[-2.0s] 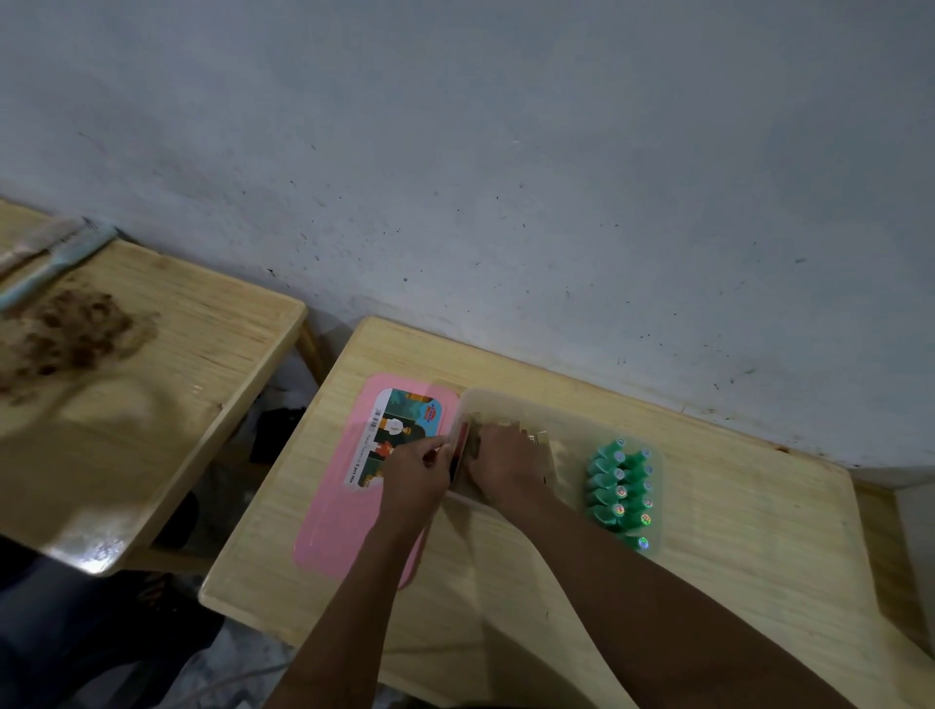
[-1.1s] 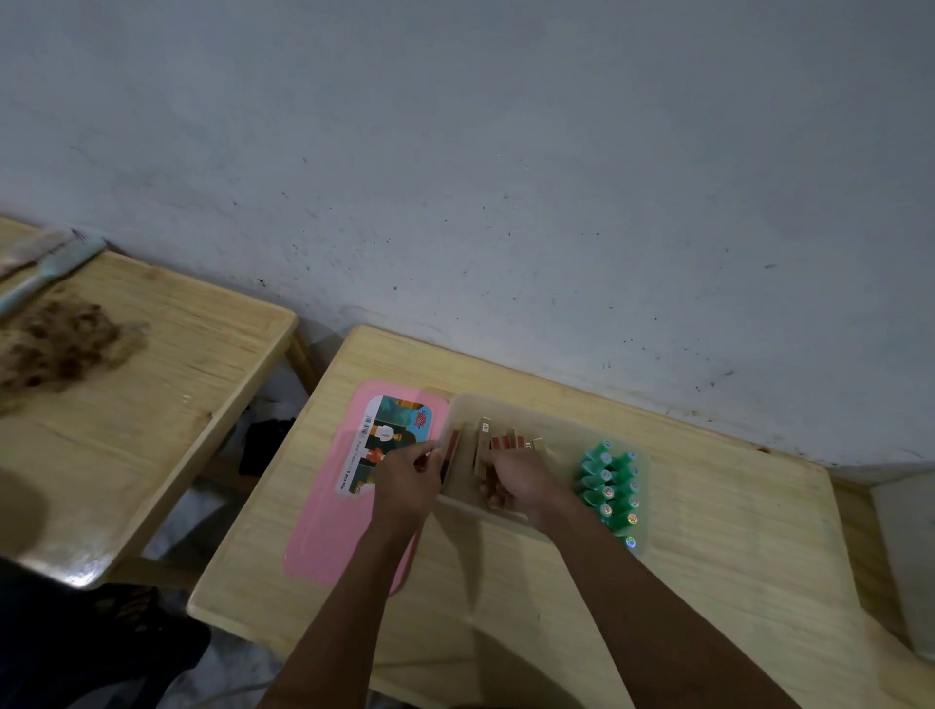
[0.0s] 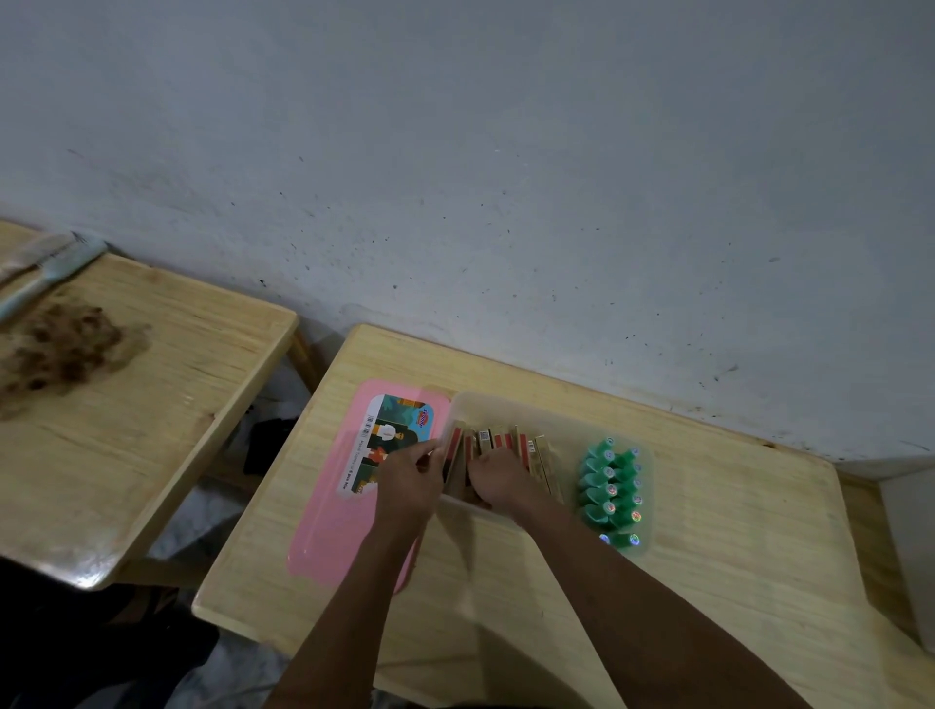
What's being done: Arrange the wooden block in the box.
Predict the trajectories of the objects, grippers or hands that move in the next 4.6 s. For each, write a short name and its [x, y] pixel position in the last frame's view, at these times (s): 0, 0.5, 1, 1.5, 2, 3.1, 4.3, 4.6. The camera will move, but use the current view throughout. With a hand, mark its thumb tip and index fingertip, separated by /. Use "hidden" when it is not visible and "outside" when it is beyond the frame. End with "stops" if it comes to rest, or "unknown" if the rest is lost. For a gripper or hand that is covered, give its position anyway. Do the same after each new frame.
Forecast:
wooden block with red and black stripe: hidden [486, 444] [486, 448] [484, 445] [508, 452] [473, 463] stops
right hand: [477, 465]/[475, 484] [477, 470]/[474, 481] [491, 462]/[491, 467] [473, 457]/[483, 467] [525, 450]/[503, 458] [490, 453]/[488, 466] [453, 448]/[450, 463] [507, 475]/[510, 476]

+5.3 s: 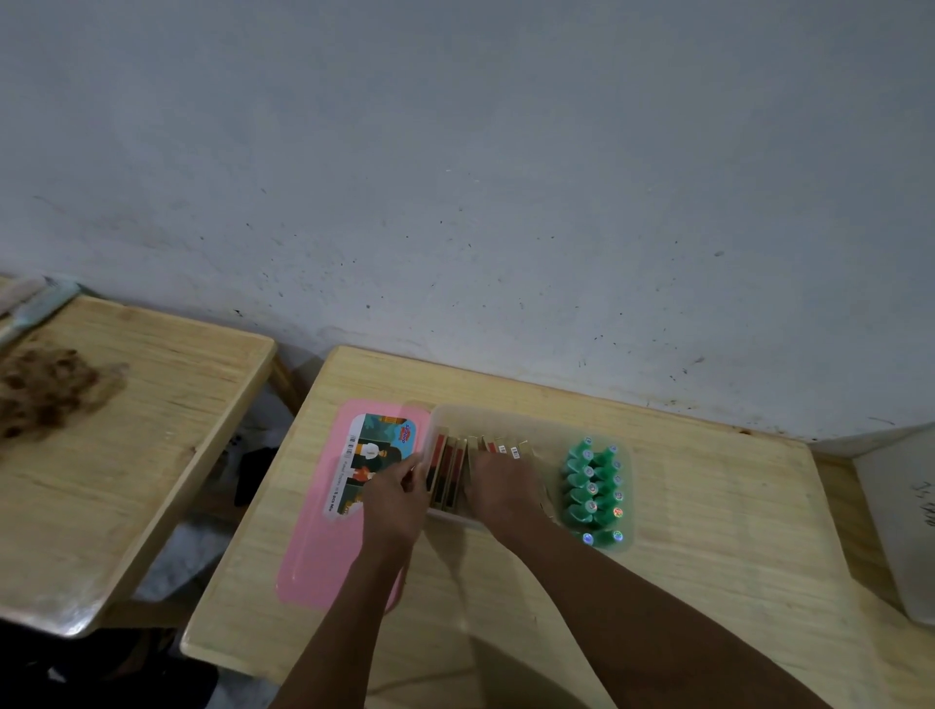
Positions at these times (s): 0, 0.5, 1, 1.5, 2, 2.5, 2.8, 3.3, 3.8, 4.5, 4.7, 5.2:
wooden block with red and black stripe: [475, 459] [477, 456] [450, 460] [447, 461] [447, 459] [452, 456] [454, 455] [463, 460] [458, 471] stops
right hand: [479, 470]/[475, 474] [466, 465]/[477, 486] [438, 474]/[440, 472] [438, 468]/[444, 481] [418, 473]/[440, 474] [429, 469]/[449, 476] [447, 462]/[448, 489] [459, 469]/[467, 480] [456, 467]/[450, 464] [479, 478]/[466, 483] [507, 468]/[503, 457] [495, 482]/[505, 465]

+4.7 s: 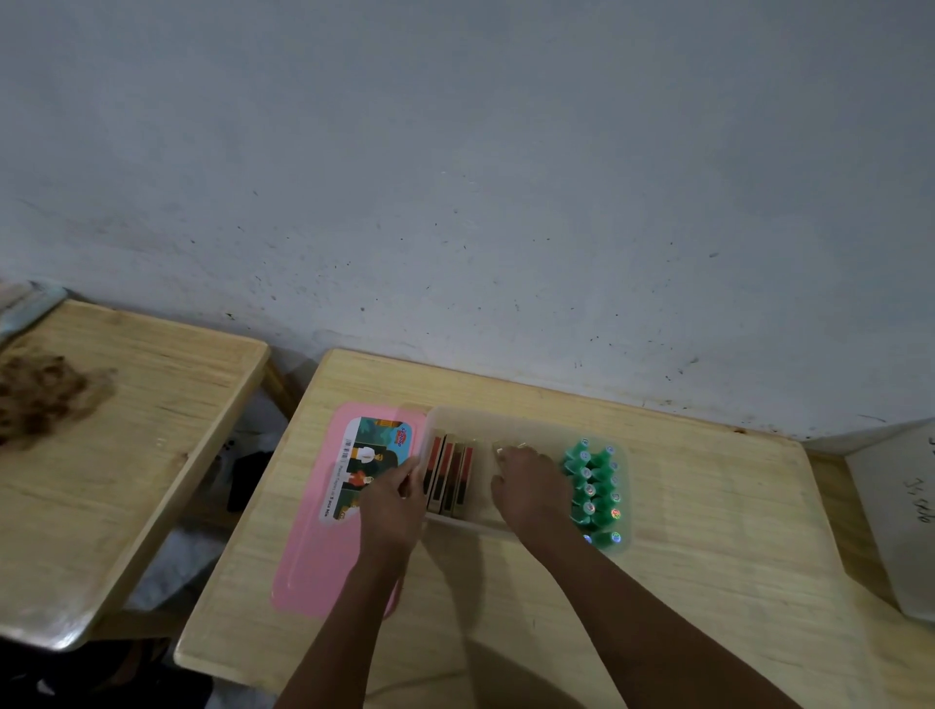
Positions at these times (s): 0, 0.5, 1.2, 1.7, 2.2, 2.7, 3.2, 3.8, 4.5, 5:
wooden block with red and black stripe: hidden [490, 468] [471, 473] [465, 479] stops
wooden block with red and black stripe: hidden hidden hidden hidden hidden [495, 469] [477, 480] [469, 481] stops
wooden block with red and black stripe: hidden hidden hidden hidden hidden hidden hidden hidden [487, 486] [507, 478]
right hand: [504, 471]/[500, 459] [493, 485]/[502, 468] [466, 473]/[472, 471] [466, 485]/[466, 487] [499, 478]/[506, 457] [494, 493]/[500, 462] [468, 477]/[482, 463] [515, 484]/[522, 453] [483, 483]/[474, 483] [501, 462]/[492, 472]

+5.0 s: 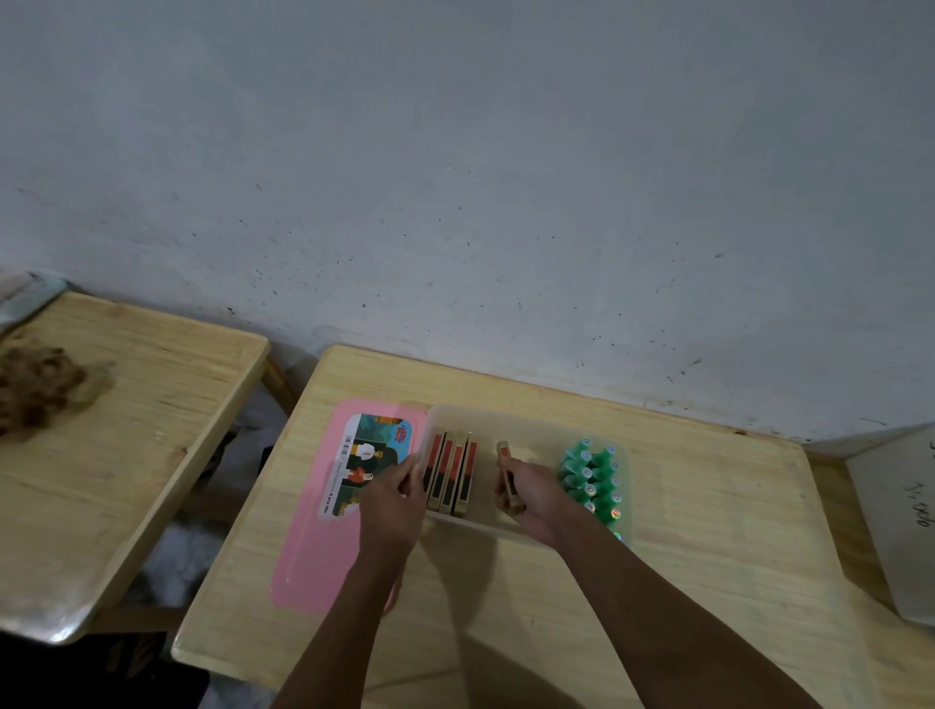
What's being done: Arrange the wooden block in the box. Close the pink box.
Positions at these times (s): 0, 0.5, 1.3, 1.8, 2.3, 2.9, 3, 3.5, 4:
pink lid with picture label: [348, 504] [348, 504] [348, 504] [348, 504] [358, 517] [424, 379] [463, 400] [538, 480] [526, 485]
wooden block with red and black stripe: [507, 477] [476, 481] [476, 483] [476, 483] [476, 483] hidden hidden hidden hidden
left hand: [418, 473]/[419, 454] [418, 472]/[419, 455] [418, 471]/[420, 454] [361, 483]/[321, 483] [316, 508]/[309, 515] [369, 391]/[370, 391] [418, 415]/[416, 406] [415, 429]/[425, 430] [422, 441]/[429, 440]
right hand: [501, 460]/[492, 470] [477, 467]/[478, 482] [484, 446]/[488, 432] [485, 523]/[483, 520] [496, 533]/[491, 527] [499, 466]/[502, 447] [540, 454]/[541, 439] [642, 464]/[631, 449] [601, 456]/[621, 447]

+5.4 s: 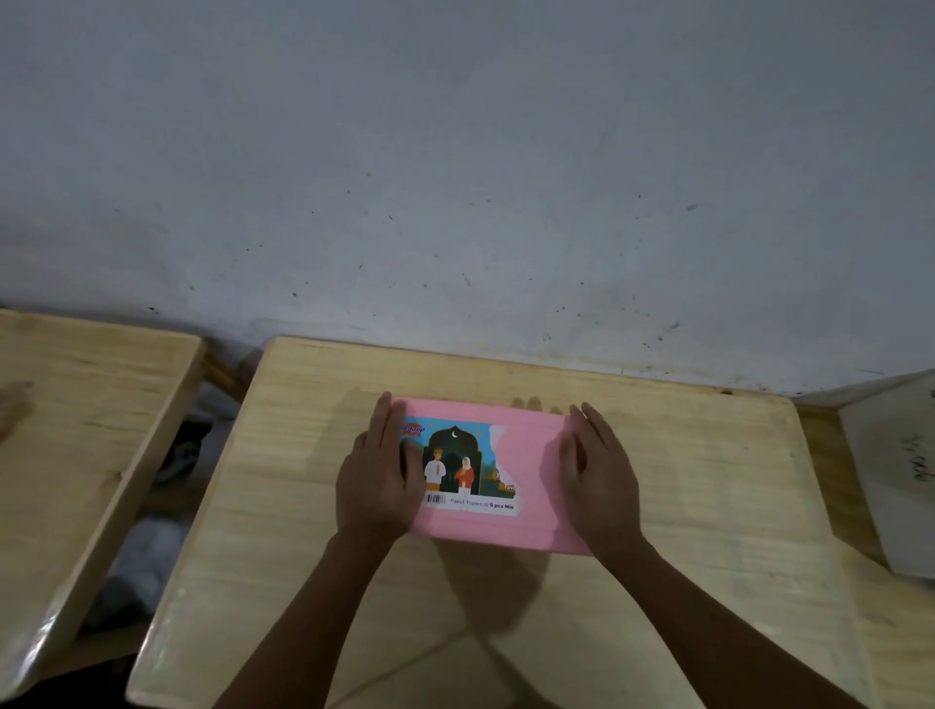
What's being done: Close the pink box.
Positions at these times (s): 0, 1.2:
pink lid with picture label: [489, 475] [538, 398]
left hand: [413, 444]/[399, 404] [437, 371]/[454, 386]
right hand: [569, 438]/[573, 409] [625, 399]/[615, 395]

